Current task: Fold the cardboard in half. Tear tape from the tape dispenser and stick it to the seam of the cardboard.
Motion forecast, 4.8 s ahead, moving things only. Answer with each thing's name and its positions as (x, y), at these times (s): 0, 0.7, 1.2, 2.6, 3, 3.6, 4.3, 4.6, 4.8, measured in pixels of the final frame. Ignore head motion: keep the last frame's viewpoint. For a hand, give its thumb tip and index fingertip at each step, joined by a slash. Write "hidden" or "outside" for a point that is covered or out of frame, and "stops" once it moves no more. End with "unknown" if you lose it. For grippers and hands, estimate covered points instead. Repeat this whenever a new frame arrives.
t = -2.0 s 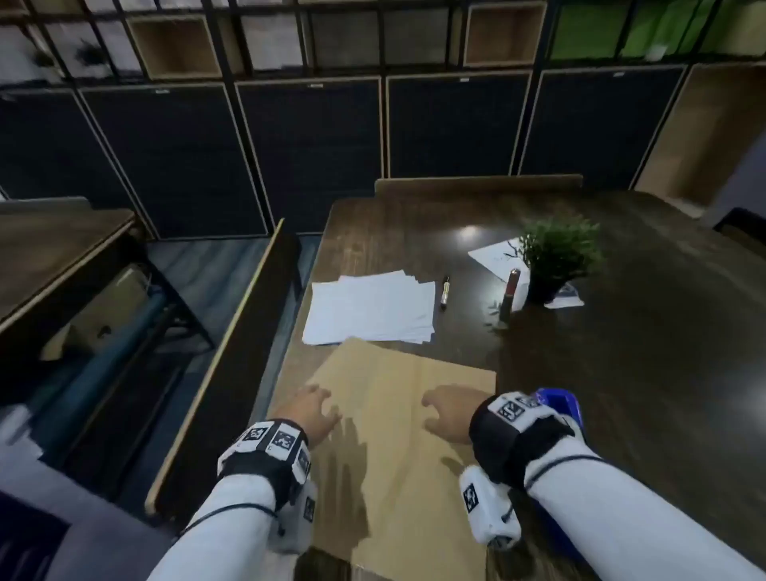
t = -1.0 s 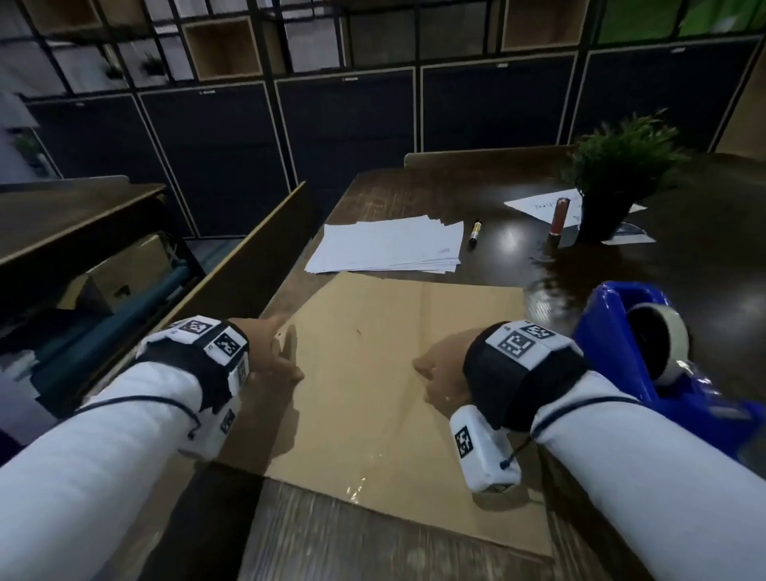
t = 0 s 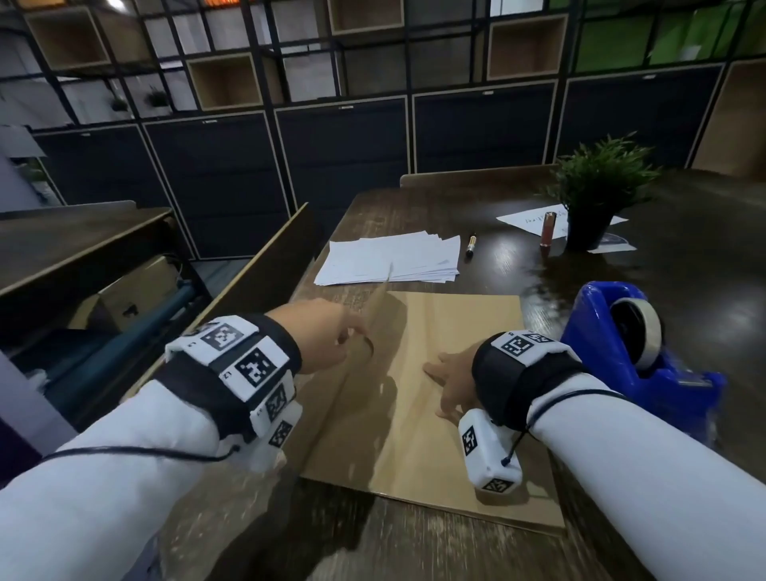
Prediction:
brown cardboard envelope: (407, 395) (420, 396) (396, 412) (421, 413) stops
blue tape dispenser: (634, 357) (634, 357) (634, 357) (571, 353) (533, 350) (521, 362) (524, 363) stops
left hand: (348, 339)/(373, 327) (397, 388)/(392, 341) (340, 411)/(348, 372) (568, 339)/(587, 342) (530, 327)/(547, 320) (530, 324)/(519, 345) (538, 327)/(553, 353) (558, 327)/(559, 346) (551, 339)/(546, 345)
right hand: (445, 407)/(427, 358) (441, 412)/(431, 360) (414, 444)/(415, 415) (596, 319)/(588, 342) (556, 326)/(562, 340) (526, 288)/(556, 289) (525, 291)/(554, 284) (527, 292)/(556, 292) (526, 291)/(555, 295)

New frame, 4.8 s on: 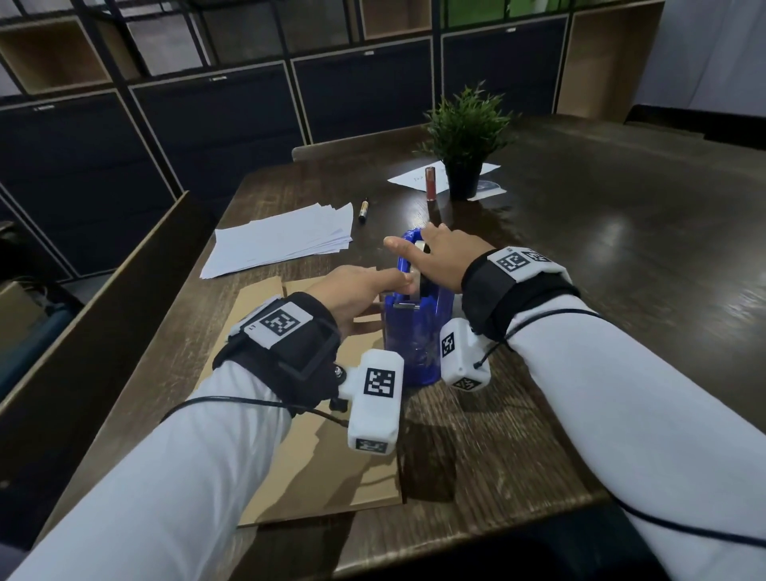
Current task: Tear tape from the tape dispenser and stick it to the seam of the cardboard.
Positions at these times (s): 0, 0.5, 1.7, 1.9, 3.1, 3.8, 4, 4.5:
brown cardboard envelope: (317, 419) (317, 419) (317, 419) (317, 419) (317, 419) (255, 377) (248, 384) (254, 374)
strip of clear tape: hidden (410, 306) (402, 326) (391, 335) (227, 318) (232, 439) (223, 453) (226, 447)
left hand: (413, 285)/(411, 291) (410, 314)/(414, 329) (399, 332)/(391, 346) (388, 335)/(390, 349) (210, 415)/(223, 407) (212, 470)/(233, 415) (203, 480)/(200, 459) (216, 468)/(216, 456)
right hand: (389, 245)/(425, 244) (384, 240)/(432, 216) (386, 243)/(428, 223) (387, 239)/(424, 219) (224, 308)/(225, 316) (237, 429)/(233, 434) (231, 442)/(227, 446) (228, 434)/(230, 440)

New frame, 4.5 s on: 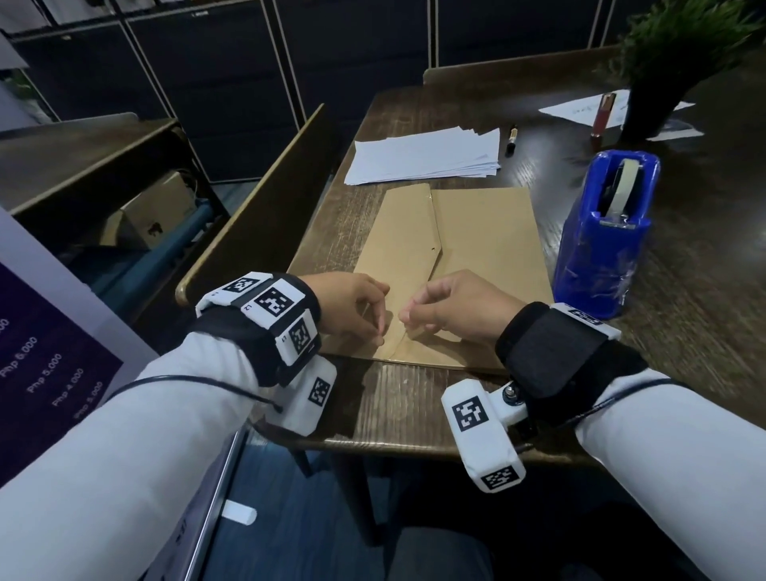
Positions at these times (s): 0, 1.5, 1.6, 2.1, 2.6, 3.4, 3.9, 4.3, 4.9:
strip of clear tape: (397, 326) (395, 342) (395, 342) (394, 344) stops
left hand: (383, 342)/(382, 333) (385, 344)/(383, 342) (386, 345)/(382, 341) (386, 354)/(381, 326) (391, 358)/(384, 316) (392, 361)/(388, 316) (393, 362)/(386, 321) (385, 363)/(384, 323) (384, 362)/(383, 325)
right hand: (400, 314)/(401, 321) (397, 325)/(395, 329) (398, 326)/(396, 330) (401, 330)/(398, 331) (402, 330)/(398, 332) (393, 333)/(397, 334) (393, 339)/(408, 308) (384, 337)/(420, 321) (391, 341)/(424, 321)

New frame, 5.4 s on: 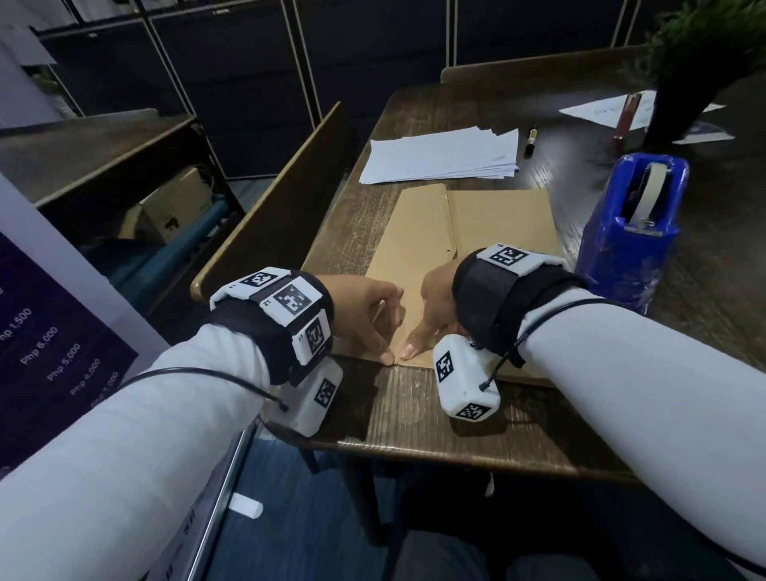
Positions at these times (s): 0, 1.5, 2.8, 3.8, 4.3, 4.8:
brown cardboard envelope: (440, 264) (453, 287) stops
strip of clear tape: hidden hidden hidden (648, 228) (649, 238) (641, 248)
left hand: (391, 362)/(395, 325) (500, 210)/(498, 216) (655, 208)/(644, 230) (644, 229)/(661, 236) (652, 244)/(662, 262) (638, 253)/(639, 268)
right hand: (399, 352)/(441, 328) (621, 169)/(606, 144) (653, 124)/(642, 189) (646, 126)/(658, 200) (639, 131)/(651, 195) (629, 142)/(646, 198)

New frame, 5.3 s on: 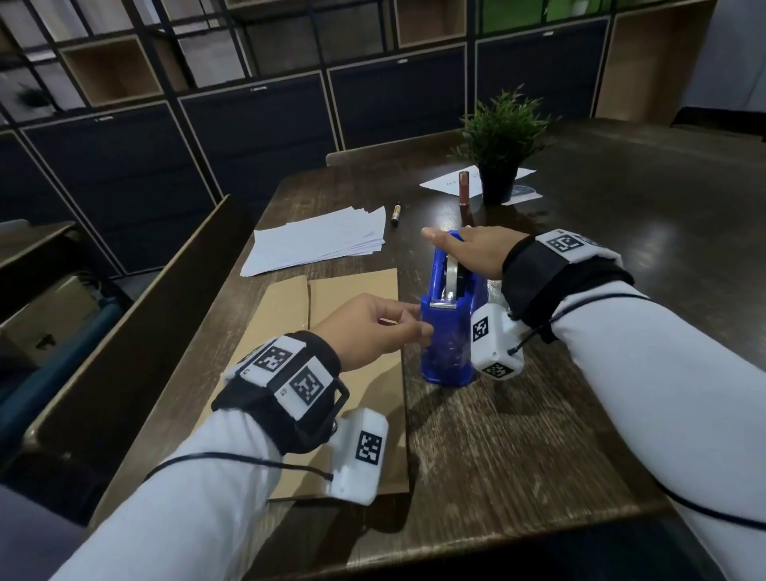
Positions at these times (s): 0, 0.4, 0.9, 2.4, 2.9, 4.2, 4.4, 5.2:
brown cardboard envelope: (323, 377) (323, 377) (323, 377) (285, 379) (283, 376) (284, 375) stops
strip of clear tape: (427, 332) (337, 312) (273, 325) (248, 445) (246, 446) (251, 454) stops
left hand: (426, 328)/(411, 351) (342, 314)/(342, 323) (289, 333)/(284, 339) (238, 456)/(248, 417) (234, 451)/(248, 418) (251, 471)/(253, 410) stops
right hand: (423, 231)/(458, 249) (378, 253)/(373, 259) (269, 307)/(282, 315) (241, 425)/(266, 424) (231, 437)/(271, 427) (245, 435)/(263, 430) (245, 433)/(265, 429) (249, 438)/(262, 436)

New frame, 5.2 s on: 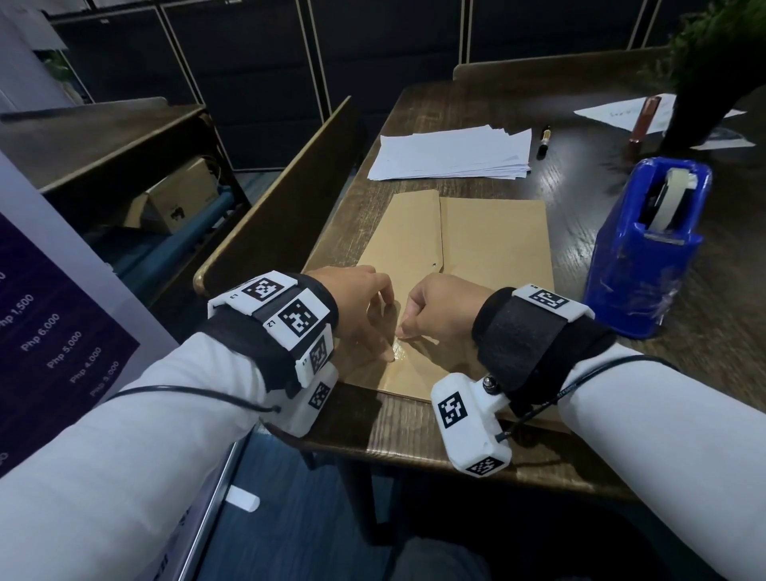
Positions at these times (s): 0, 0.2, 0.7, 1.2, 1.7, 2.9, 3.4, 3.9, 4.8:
brown cardboard envelope: (431, 281) (431, 281) (429, 281) (431, 283) (429, 285) (427, 288) (429, 288) (435, 302) (457, 304)
left hand: (393, 359)/(393, 303) (393, 359)/(393, 304) (394, 360)/(392, 304) (389, 361)/(393, 302) (389, 361)/(393, 305) (390, 364)/(391, 307) (389, 367)/(396, 292) (380, 371)/(394, 289) (630, 206)/(625, 206)
right hand: (394, 330)/(406, 331) (398, 318)/(406, 326) (400, 329)/(421, 314) (388, 353)/(421, 321) (400, 331)/(424, 311) (400, 317)/(423, 301) (391, 347)/(431, 315) (399, 296)/(427, 264) (719, 160)/(689, 191)

